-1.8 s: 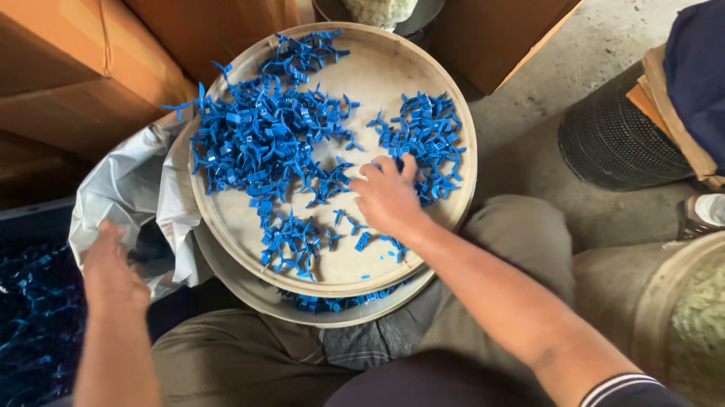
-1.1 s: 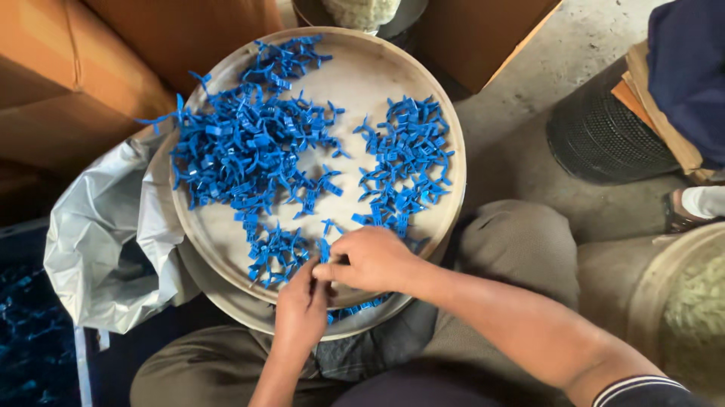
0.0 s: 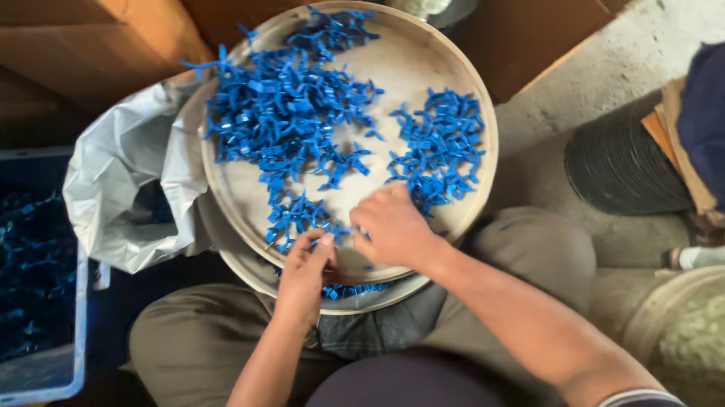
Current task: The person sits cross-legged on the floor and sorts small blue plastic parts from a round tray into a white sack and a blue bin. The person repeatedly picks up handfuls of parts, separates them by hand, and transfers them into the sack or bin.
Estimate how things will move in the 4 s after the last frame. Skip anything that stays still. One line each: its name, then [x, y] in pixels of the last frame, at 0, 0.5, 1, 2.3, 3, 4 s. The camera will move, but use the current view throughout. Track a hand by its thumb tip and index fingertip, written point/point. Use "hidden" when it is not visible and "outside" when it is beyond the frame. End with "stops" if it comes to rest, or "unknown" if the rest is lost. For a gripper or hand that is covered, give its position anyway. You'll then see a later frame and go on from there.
handful of blue plastic parts: [327, 269] [324, 277] [293, 296] [336, 255] [334, 275] [298, 286]
left hand: [326, 241]/[329, 239] [318, 253]/[325, 257] [290, 272]/[292, 276] [347, 248]/[337, 252] [329, 260]/[331, 267] [301, 267]/[303, 258]
right hand: [357, 237]/[358, 225] [368, 224]/[371, 212] [336, 239]/[340, 227] [350, 245]/[339, 237] [338, 273]/[338, 271] [348, 222]/[338, 215]

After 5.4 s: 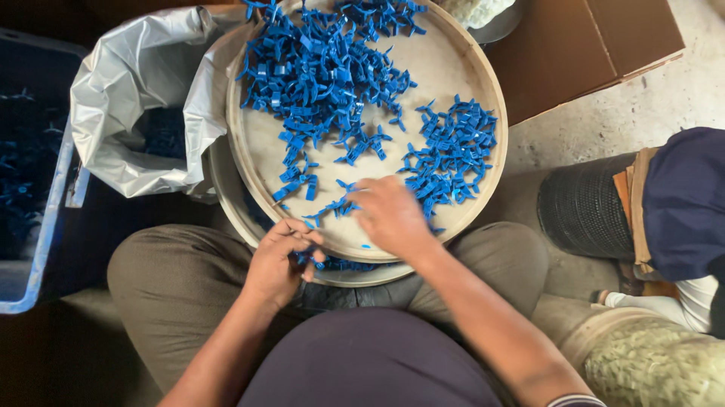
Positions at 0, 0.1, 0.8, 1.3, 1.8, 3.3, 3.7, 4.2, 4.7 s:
handful of blue plastic parts: [304, 258] [309, 259] [330, 263] [312, 272] [340, 255] [294, 265] [295, 263] [321, 266] [291, 266]
left hand: [303, 241]/[304, 231] [309, 244]/[313, 234] [334, 238]/[328, 259] [317, 251]/[320, 252] [352, 257]/[335, 254] [300, 232]/[297, 249] [292, 232]/[305, 232] [331, 236]/[323, 254] [292, 238]/[297, 241]
right hand: [356, 215]/[350, 197] [336, 214]/[325, 198] [369, 236]/[371, 231] [321, 232]/[315, 216] [346, 241]/[350, 221] [335, 215]/[334, 202] [311, 208]/[305, 200] [357, 248]/[361, 240] [284, 186]/[283, 170]

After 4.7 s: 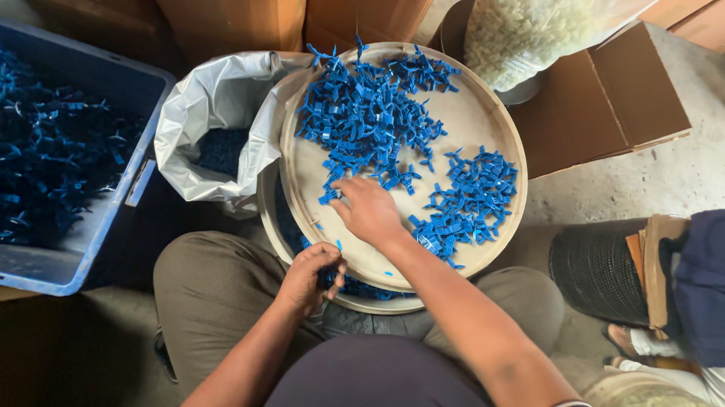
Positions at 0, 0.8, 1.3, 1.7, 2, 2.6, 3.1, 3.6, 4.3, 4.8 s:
handful of blue plastic parts: [328, 277] [330, 273] [337, 273] [307, 284] [306, 278] [327, 274] [333, 271] [336, 267] [364, 272] [378, 267]
left hand: [333, 251]/[336, 255] [332, 246]/[341, 250] [335, 245]/[349, 256] [313, 258]/[313, 264] [313, 251]/[316, 260] [333, 249]/[335, 257] [342, 245]/[344, 252] [346, 240]/[350, 249] [375, 243]/[378, 257] [383, 247]/[378, 253]
right hand: [335, 203]/[335, 188] [341, 204]/[341, 197] [374, 248]/[363, 233] [452, 115]/[452, 108] [417, 132]/[424, 124] [399, 219]/[401, 204] [404, 220]/[395, 200] [411, 222]/[407, 217] [424, 239]/[423, 234] [388, 262]/[395, 257]

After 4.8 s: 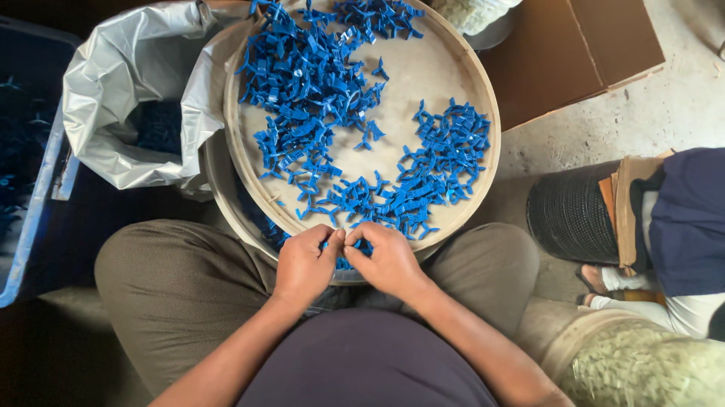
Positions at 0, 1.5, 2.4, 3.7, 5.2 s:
handful of blue plastic parts: [338, 256] [316, 278] [306, 278] [327, 283] [328, 286]
left hand: [341, 234]/[337, 240] [328, 245]/[331, 256] [317, 252]/[321, 256] [336, 255]/[338, 275] [343, 269]/[344, 277]
right hand: [348, 249]/[355, 243] [340, 241]/[332, 235] [369, 208]/[347, 192] [353, 257]/[351, 248] [343, 256]/[348, 241]

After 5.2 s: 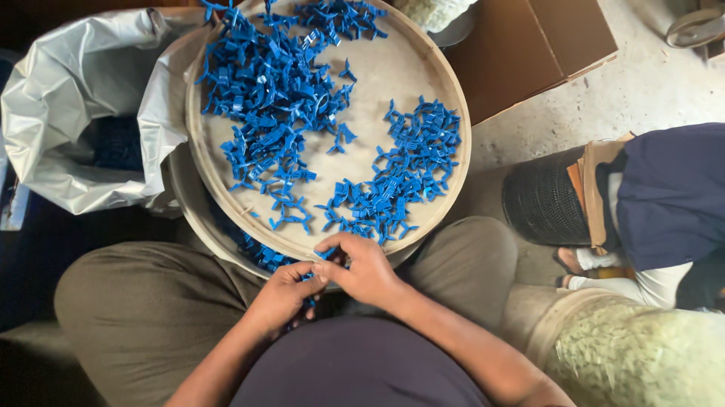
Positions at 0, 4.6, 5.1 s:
left hand: [324, 277]/[325, 285] [189, 289]/[139, 273] [162, 317]/[101, 298]
right hand: [321, 266]/[325, 249] [436, 159]/[435, 155] [269, 78]/[267, 56]

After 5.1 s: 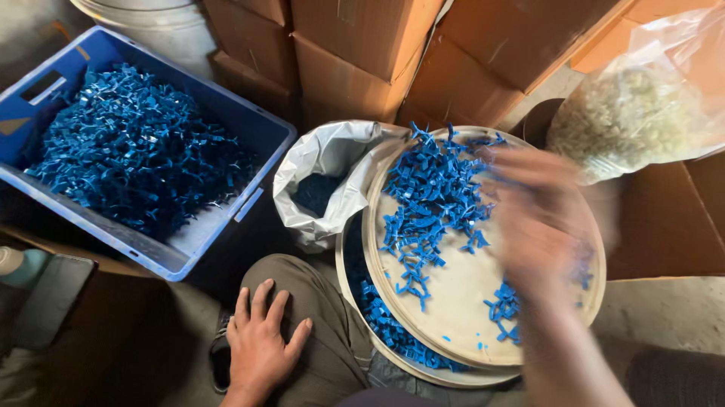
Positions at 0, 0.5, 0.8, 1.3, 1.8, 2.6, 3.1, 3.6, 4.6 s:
small bunch of blue plastic parts: hidden hidden hidden hidden [446, 306] [411, 318] [421, 337] [427, 335] [400, 331]
left hand: [307, 325]/[282, 289] [304, 329]/[282, 298] [305, 323]/[283, 292] [388, 317]/[383, 280] [449, 311]/[440, 313] [421, 294]/[423, 298] [431, 317]/[430, 321] [436, 314]/[439, 317] [402, 298]/[406, 315]
right hand: [495, 197]/[503, 186] [402, 279]/[412, 254] [436, 309]/[429, 288] [462, 305]/[467, 285] [449, 333]/[449, 297] [464, 289]/[470, 288] [472, 322]/[485, 323] [452, 314]/[461, 320] [517, 302]/[522, 302]

